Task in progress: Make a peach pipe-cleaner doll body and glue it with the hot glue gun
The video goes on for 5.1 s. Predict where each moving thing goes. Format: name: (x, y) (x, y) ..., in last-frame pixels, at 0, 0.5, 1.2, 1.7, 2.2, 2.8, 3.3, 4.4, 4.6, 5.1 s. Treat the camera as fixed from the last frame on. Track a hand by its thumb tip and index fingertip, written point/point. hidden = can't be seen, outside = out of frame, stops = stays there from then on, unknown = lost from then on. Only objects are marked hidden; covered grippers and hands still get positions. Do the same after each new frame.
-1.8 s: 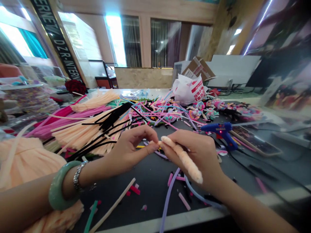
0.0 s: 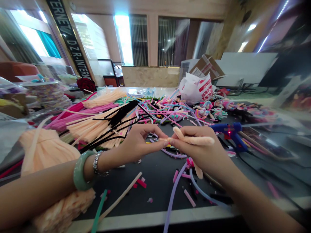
peach pipe-cleaner doll body: (185, 140) (183, 143) (170, 130) (164, 129) (158, 125) (148, 123) (146, 115) (154, 136) (155, 138) (161, 143)
single peach pipe cleaner: (121, 197) (121, 197) (121, 197) (121, 197) (97, 219) (114, 184) (174, 129) (196, 100) (186, 119) (180, 121)
green pipe cleaner: (99, 210) (99, 210) (99, 210) (99, 210) (99, 210) (98, 205) (149, 166) stops
left hand: (167, 143)/(166, 142) (168, 147)/(165, 143) (159, 124)/(157, 123) (156, 119)/(155, 118) (152, 116)/(151, 115) (143, 109)/(142, 110) (143, 108)/(136, 104) (162, 128)/(156, 128) (163, 128)/(159, 133) (164, 133)/(164, 140)
right hand: (173, 139)/(179, 149) (171, 141)/(179, 151) (173, 154)/(189, 158) (134, 183)/(132, 183) (142, 184)/(141, 185) (146, 160)/(148, 161) (191, 122)/(190, 124) (224, 110)/(230, 105) (211, 115)/(213, 109) (209, 114)/(210, 109)

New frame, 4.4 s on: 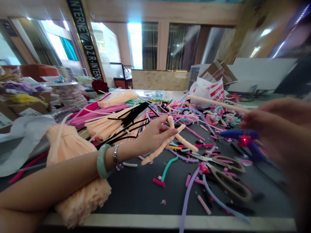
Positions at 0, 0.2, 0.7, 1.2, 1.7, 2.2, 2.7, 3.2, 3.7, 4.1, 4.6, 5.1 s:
peach pipe-cleaner doll body: (170, 138) (172, 139) (177, 145) (178, 149) (180, 154) (181, 157) (181, 161) (179, 170) (183, 173) (187, 173) (183, 168) (196, 158)
single peach pipe cleaner: (218, 104) (207, 123) (203, 124) (194, 130) (186, 139) (188, 141) (187, 142) (185, 148) (185, 146) (186, 146) hidden hidden
left hand: (179, 130)/(171, 130) (180, 131)/(175, 134) (182, 135)/(181, 142) (181, 133)/(180, 147) (184, 136)/(180, 152) (187, 144)/(185, 154) (186, 145)/(183, 159) (186, 149)/(186, 171) (187, 149)/(189, 170) (190, 153)/(180, 169) (184, 142)/(181, 160) (186, 141)/(181, 157)
right hand: (246, 116)/(253, 111) (232, 120)/(234, 114) (229, 119)/(230, 114) (217, 126)/(213, 122) (196, 140)/(190, 141) (198, 141)/(195, 141) (196, 144)/(193, 143) (191, 147)/(186, 150) (191, 144)/(185, 146) (196, 145)/(186, 144) (190, 162)/(182, 140) (182, 158)/(183, 139)

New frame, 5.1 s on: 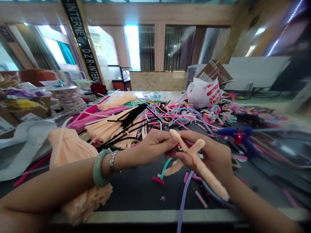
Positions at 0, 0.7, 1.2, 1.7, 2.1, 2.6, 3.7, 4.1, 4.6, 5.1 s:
peach pipe-cleaner doll body: (190, 155) (197, 146) (197, 149) (199, 153) (198, 153) (199, 144) (196, 139) (193, 140) (189, 135) (185, 133)
single peach pipe cleaner: hidden (173, 133) (173, 135) (173, 137) (173, 138) (175, 137) (183, 158) (176, 156) (179, 155) (178, 162)
left hand: (181, 139)/(177, 155) (181, 137)/(174, 142) (183, 142)/(175, 141) (178, 141)/(175, 142) (177, 142)/(175, 144) (178, 142)/(178, 146) (176, 136)/(178, 137) (175, 135)/(177, 138) (175, 129)/(175, 136) (173, 128)/(173, 136)
right hand: (177, 155)/(178, 137) (185, 141)/(176, 136) (185, 143)/(178, 135) (185, 145)/(178, 136) (186, 145)/(179, 136) (188, 141)/(182, 134) (183, 140)/(174, 136) (180, 142)/(179, 129) (186, 141)/(191, 119) (182, 144)/(176, 136)

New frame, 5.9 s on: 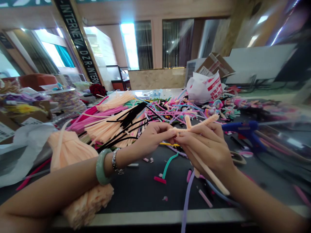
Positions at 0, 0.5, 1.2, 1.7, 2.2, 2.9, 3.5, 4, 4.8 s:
peach pipe-cleaner doll body: (190, 130) (192, 132) (192, 136) (194, 169) (202, 174) (202, 152) (189, 134) (183, 132) (176, 127)
single peach pipe cleaner: (207, 170) (211, 171) (211, 176) (224, 166) (243, 151) (212, 128) (172, 136) (166, 139) (165, 132)
left hand: (178, 131)/(175, 140) (179, 134)/(182, 137) (178, 136)/(180, 140) (187, 148)/(190, 154) (189, 161)/(198, 163) (178, 134)/(188, 139) (171, 120)/(173, 129) (170, 116)/(166, 124) (167, 115)/(166, 122)
right hand: (182, 139)/(180, 142) (182, 145)/(178, 148) (188, 145)/(178, 145) unknown

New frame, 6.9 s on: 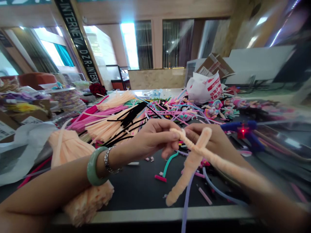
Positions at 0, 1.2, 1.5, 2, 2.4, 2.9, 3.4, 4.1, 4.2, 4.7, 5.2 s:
peach pipe-cleaner doll body: (196, 155) (182, 127) (182, 129) (184, 142) (193, 153) (199, 156) (196, 149) (190, 142) (189, 142) (180, 159) (183, 150)
single peach pipe cleaner: (183, 133) (177, 138) (179, 138) (192, 136) (195, 132) (187, 140) (183, 138) (174, 150) (173, 150) (174, 137) (179, 139)
left hand: (182, 132)/(183, 138) (174, 118)/(173, 123) (173, 121)/(174, 124) (179, 133)/(178, 138) (185, 145)/(182, 147) (187, 142)/(187, 143) (183, 139)/(186, 140) (181, 133)/(180, 135) (181, 132)/(179, 136) (178, 133)/(176, 138) (179, 134)/(180, 137)
right hand: (185, 136)/(185, 143) (201, 124)/(200, 134) (191, 149)/(185, 137) (208, 134)/(202, 135) (205, 122)/(204, 122) (183, 141)/(184, 147) (179, 153)/(179, 160) (188, 128)/(188, 130) (205, 115)/(205, 117) (180, 148)/(172, 145) (190, 147)/(182, 149)

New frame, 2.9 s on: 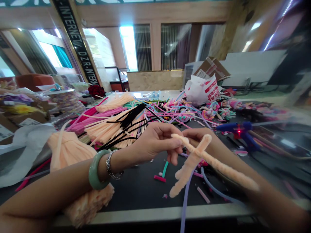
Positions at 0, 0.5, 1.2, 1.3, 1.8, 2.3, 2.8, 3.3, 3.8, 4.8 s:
peach pipe-cleaner doll body: (196, 155) (193, 149) (188, 143) (187, 142) (178, 159) (181, 150) (189, 150) (189, 154) (187, 154) (189, 152)
single peach pipe cleaner: (185, 140) (182, 138) (172, 150) (172, 150) (173, 137) (178, 139) (190, 141) (195, 137) (195, 139) (185, 140)
left hand: (185, 142)/(185, 143) (181, 139)/(184, 141) (179, 133)/(179, 136) (179, 132)/(178, 136) (177, 134)/(175, 138) (178, 135)/(179, 138) (180, 146)/(181, 147) (179, 145)/(182, 146) (184, 149)/(185, 148) (184, 144)/(180, 138)
right hand: (182, 141)/(182, 147) (178, 153)/(177, 160) (186, 129)/(186, 131) (202, 116)/(202, 118) (179, 149)/(170, 145) (188, 147)/(181, 149) (197, 138)/(195, 138) (189, 140)/(190, 142) (189, 142)/(190, 144) (186, 141)/(186, 142)

